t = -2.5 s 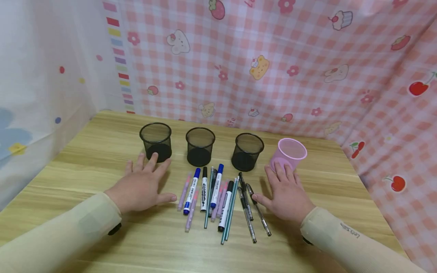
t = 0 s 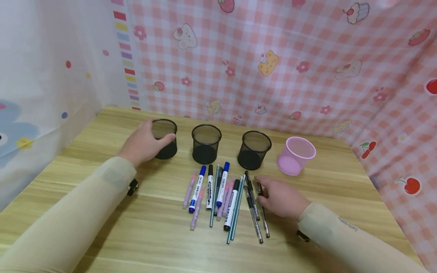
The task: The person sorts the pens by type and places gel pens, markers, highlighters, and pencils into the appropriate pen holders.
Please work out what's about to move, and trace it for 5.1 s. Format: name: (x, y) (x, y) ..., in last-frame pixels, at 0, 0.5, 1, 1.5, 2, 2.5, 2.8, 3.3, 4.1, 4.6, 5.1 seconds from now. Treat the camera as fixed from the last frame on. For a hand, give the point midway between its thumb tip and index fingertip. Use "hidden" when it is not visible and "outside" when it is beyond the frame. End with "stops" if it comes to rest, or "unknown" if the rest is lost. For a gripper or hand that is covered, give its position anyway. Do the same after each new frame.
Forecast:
black gel pen with clear barrel: (264, 210) (261, 210) (268, 211) (273, 210) (262, 192) (238, 159) (231, 147) (218, 139) (201, 124) (192, 123) (182, 128)
right hand: (253, 185) (257, 191) (258, 188) (258, 187) (256, 171) (244, 144) (238, 135) (230, 129) (214, 117) (203, 116) (195, 120)

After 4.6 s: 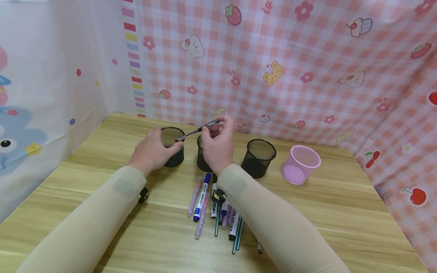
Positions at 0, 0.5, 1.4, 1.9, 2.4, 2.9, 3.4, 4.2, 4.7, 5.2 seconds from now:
black gel pen with clear barrel: (198, 130) (188, 135) (176, 141) (171, 144) stops
black gel pen with clear barrel: (256, 204) (256, 204) (256, 204) (256, 204) (256, 204) (256, 204) (256, 204) (256, 204) (260, 206) (269, 206)
right hand: (209, 123) (201, 127) (192, 135) (189, 137) (186, 140) (202, 139) (240, 158) (250, 182) (250, 183) (254, 185)

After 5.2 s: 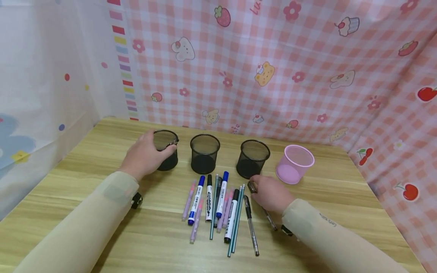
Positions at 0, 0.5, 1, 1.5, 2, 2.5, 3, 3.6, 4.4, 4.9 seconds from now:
black gel pen with clear barrel: (263, 207) (262, 208) (266, 209) (265, 207) (259, 196) (252, 184) (243, 177) (232, 165) (216, 150) (207, 140)
right hand: (249, 186) (250, 186) (250, 188) (249, 183) (249, 172) (247, 163) (246, 157) (241, 149) (230, 137) (222, 131)

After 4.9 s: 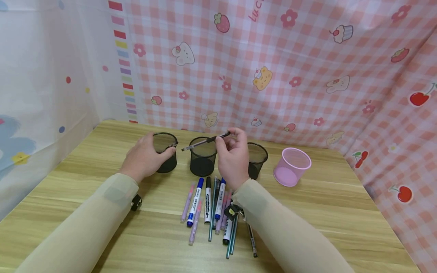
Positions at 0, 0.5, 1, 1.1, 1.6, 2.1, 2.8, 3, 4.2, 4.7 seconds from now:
black gel pen with clear barrel: (206, 142) (197, 138) (190, 139) (188, 140) (182, 142) (176, 144) (169, 146) stops
right hand: (221, 134) (212, 131) (204, 133) (203, 133) (196, 135) (191, 137) (184, 141) (182, 141) (183, 139) (199, 143)

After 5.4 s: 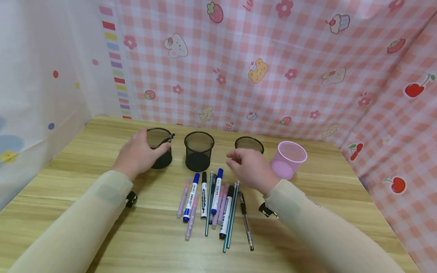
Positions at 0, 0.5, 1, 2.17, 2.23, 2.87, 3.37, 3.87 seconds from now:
black gel pen with clear barrel: (247, 221) (247, 221) (246, 221) (249, 222) (249, 222) (250, 220) (248, 211) (243, 206)
right hand: (225, 159) (238, 185) (236, 196) (238, 198) (239, 198) (240, 195) (240, 186) (239, 180)

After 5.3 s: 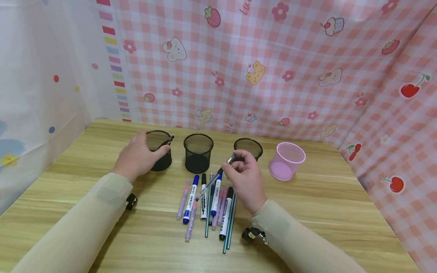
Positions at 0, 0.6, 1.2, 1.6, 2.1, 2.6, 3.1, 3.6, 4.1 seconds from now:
black gel pen with clear barrel: (215, 178) (204, 158) (199, 143) (195, 139) (190, 138) (182, 138) (175, 140) (169, 143) (166, 144)
right hand: (226, 156) (220, 144) (218, 134) (214, 131) (208, 131) (199, 131) (192, 133) (186, 135) (182, 137)

